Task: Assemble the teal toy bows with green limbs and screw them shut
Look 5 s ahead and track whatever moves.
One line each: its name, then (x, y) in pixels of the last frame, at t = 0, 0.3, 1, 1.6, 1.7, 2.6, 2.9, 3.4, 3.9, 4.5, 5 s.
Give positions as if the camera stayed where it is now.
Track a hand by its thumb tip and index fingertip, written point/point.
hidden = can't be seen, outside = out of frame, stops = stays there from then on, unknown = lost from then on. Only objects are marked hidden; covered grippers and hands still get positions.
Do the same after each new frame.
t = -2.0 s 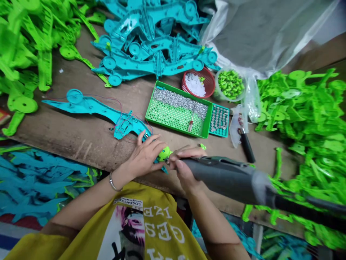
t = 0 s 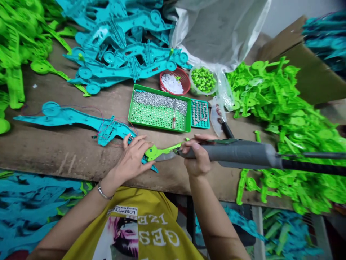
grey electric screwdriver: (232, 153) (221, 155) (232, 110) (258, 111) (290, 124) (253, 135) (240, 136) (231, 114) stops
teal toy bow body with green limb: (108, 130) (108, 130) (108, 130) (108, 130) (108, 130) (108, 130) (108, 130) (121, 146) (158, 155) (161, 170) (162, 158)
thin red and blue wire: (93, 110) (93, 110) (93, 110) (93, 110) (93, 110) (93, 110) (93, 110) (93, 110) (118, 139) (135, 155) (201, 197)
left hand: (153, 160)/(154, 148) (153, 159)/(154, 147) (153, 158)/(154, 146) (154, 159)/(154, 146) (153, 158)/(154, 146) (154, 159)/(154, 146) (166, 171)/(163, 150) (68, 152)/(65, 136) (80, 152)/(87, 144) (113, 180)/(123, 175) (160, 174)/(156, 154)
right hand: (195, 143)/(200, 138) (181, 147)/(185, 146) (201, 106)/(204, 104) (215, 107)/(220, 101) (229, 116)/(234, 110) (215, 129)/(217, 126) (202, 127)/(207, 123) (153, 161)/(172, 145) (182, 170)/(184, 158) (147, 203)/(160, 192) (228, 211)/(214, 207)

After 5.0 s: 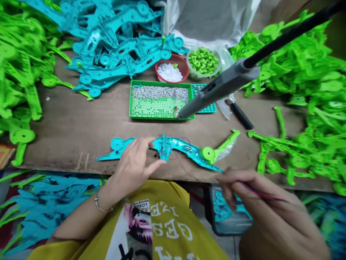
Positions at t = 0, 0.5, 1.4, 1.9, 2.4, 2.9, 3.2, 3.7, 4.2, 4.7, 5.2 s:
thin red and blue wire: (208, 179) (209, 187) (167, 161) (165, 172) (176, 171) (168, 171) (170, 170) (174, 171) (174, 171) (170, 170) (170, 168)
left hand: (165, 162)/(158, 143) (186, 192)/(181, 179) (169, 163)/(169, 165) (154, 147)/(152, 149) (167, 153)/(166, 144) (155, 155)/(152, 153) (156, 156)/(150, 150) (169, 147)/(169, 149) (169, 147)/(168, 150) (159, 151)/(160, 151) (161, 146)/(159, 147)
right hand: (233, 188)/(220, 185) (256, 184)/(248, 188) (174, 169)/(164, 149) (166, 151)/(156, 142) (186, 150)/(183, 152) (181, 149)/(180, 151) (179, 147)/(177, 149) (183, 149)/(181, 152) (182, 149)/(179, 152) (175, 148)/(173, 150) (174, 147)/(172, 147)

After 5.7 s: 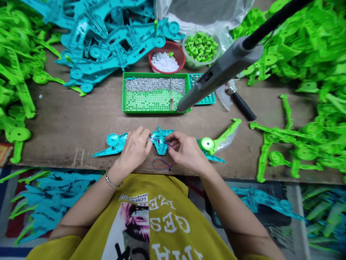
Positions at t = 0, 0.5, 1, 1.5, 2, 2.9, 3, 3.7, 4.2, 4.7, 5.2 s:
teal toy bow body with green limb: (161, 140) (161, 140) (161, 140) (161, 140) (161, 140) (161, 140) (161, 140) (161, 139) (172, 146) stops
green plastic limb half: (57, 81) (57, 81) (57, 81) (57, 81) (57, 81) (57, 81) (57, 81) (57, 81) (57, 81) (59, 88) (71, 115)
thin red and blue wire: (164, 162) (161, 159) (162, 158) (154, 140) (127, 137) (132, 137) (130, 138) (123, 139) (114, 155) (126, 136) (139, 135)
left hand: (146, 137)/(151, 137) (150, 141)/(152, 140) (146, 138)/(149, 139) (137, 133)/(137, 133) (78, 130)/(72, 129) (94, 136)/(92, 132) (92, 137)/(90, 133) (73, 136)/(70, 135) (109, 159)/(111, 158) (54, 101)/(53, 78) (64, 120)/(66, 118)
right hand: (171, 147)/(165, 142) (169, 140)/(166, 141) (170, 141)/(165, 141) (170, 142)/(167, 140) (177, 139)/(169, 138) (181, 140)/(175, 138) (179, 137)/(173, 136) (172, 137)/(171, 137) (116, 157)/(95, 146) (128, 135)/(127, 133) (140, 132)/(142, 127)

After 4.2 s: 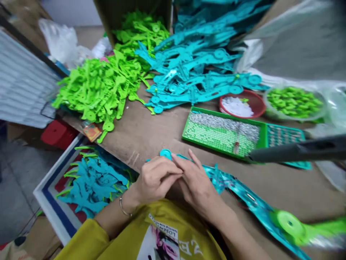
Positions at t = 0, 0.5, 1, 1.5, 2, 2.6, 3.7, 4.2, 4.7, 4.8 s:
green plastic limb half: (141, 102) (142, 104) (140, 123) (156, 146) (162, 145) (161, 154) (158, 161) (153, 155) (155, 158) (155, 158)
thin red and blue wire: (183, 173) (196, 162) (204, 166) (181, 159) (181, 160) (187, 173) (189, 169) (162, 162) (159, 157) (158, 156)
left hand: (176, 174)/(180, 174) (137, 111)/(143, 97) (136, 125)/(137, 124) (159, 142)/(154, 138) (164, 143)/(156, 131) (164, 152)/(163, 151) (157, 154)/(159, 154) (160, 164)/(161, 165) (154, 160)/(155, 160) (155, 161)/(156, 161)
right hand: (180, 175)/(173, 159) (199, 162)/(197, 159) (208, 163)/(208, 158) (181, 162)/(179, 163) (182, 164)/(179, 163) (191, 169)/(187, 169) (192, 170)/(190, 170) (167, 164)/(162, 162) (159, 161)/(159, 160) (157, 159)/(157, 161)

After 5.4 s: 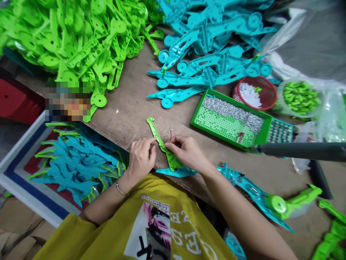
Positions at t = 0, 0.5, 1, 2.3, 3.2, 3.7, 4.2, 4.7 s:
thin red and blue wire: (170, 140) (167, 144) (167, 146) (165, 151) (171, 156) stops
left hand: (153, 147)/(156, 140) (154, 147)/(156, 138) (164, 151)/(158, 138) (169, 152)/(161, 143) (171, 152)/(162, 142) (171, 153)/(160, 140) (170, 153)/(159, 139) (168, 170)/(172, 158)
right hand: (166, 144)/(170, 150) (167, 146)/(168, 151) (167, 148)/(167, 151) (169, 157)/(164, 152) (178, 167)/(174, 166) (177, 162)/(176, 164) (177, 166)/(174, 166) (176, 166)/(174, 166)

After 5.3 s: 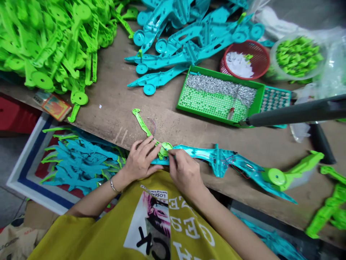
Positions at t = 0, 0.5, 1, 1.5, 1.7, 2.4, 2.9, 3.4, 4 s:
green plastic limb half: (151, 137) (151, 137) (152, 137) (152, 138) (152, 138) (152, 138) (152, 138) (152, 137) (158, 138)
thin red and blue wire: (162, 147) (164, 148) (169, 148) (172, 148) (175, 146) (176, 149) (192, 149) (193, 150) (197, 149)
left hand: (162, 168)/(164, 147) (163, 167)/(164, 150) (169, 163)/(169, 150) (171, 163)/(177, 150) (172, 163)/(178, 149) (171, 163)/(179, 152) (171, 163)/(178, 151) (174, 163)/(186, 150) (175, 167)/(187, 156)
right hand: (171, 155)/(166, 153) (176, 149)/(174, 152) (176, 149)/(177, 151) (185, 149)/(177, 151) (188, 149)/(182, 151) (188, 151)/(185, 154) (205, 150)/(199, 152) (205, 153)/(198, 154) (212, 155)/(205, 153)

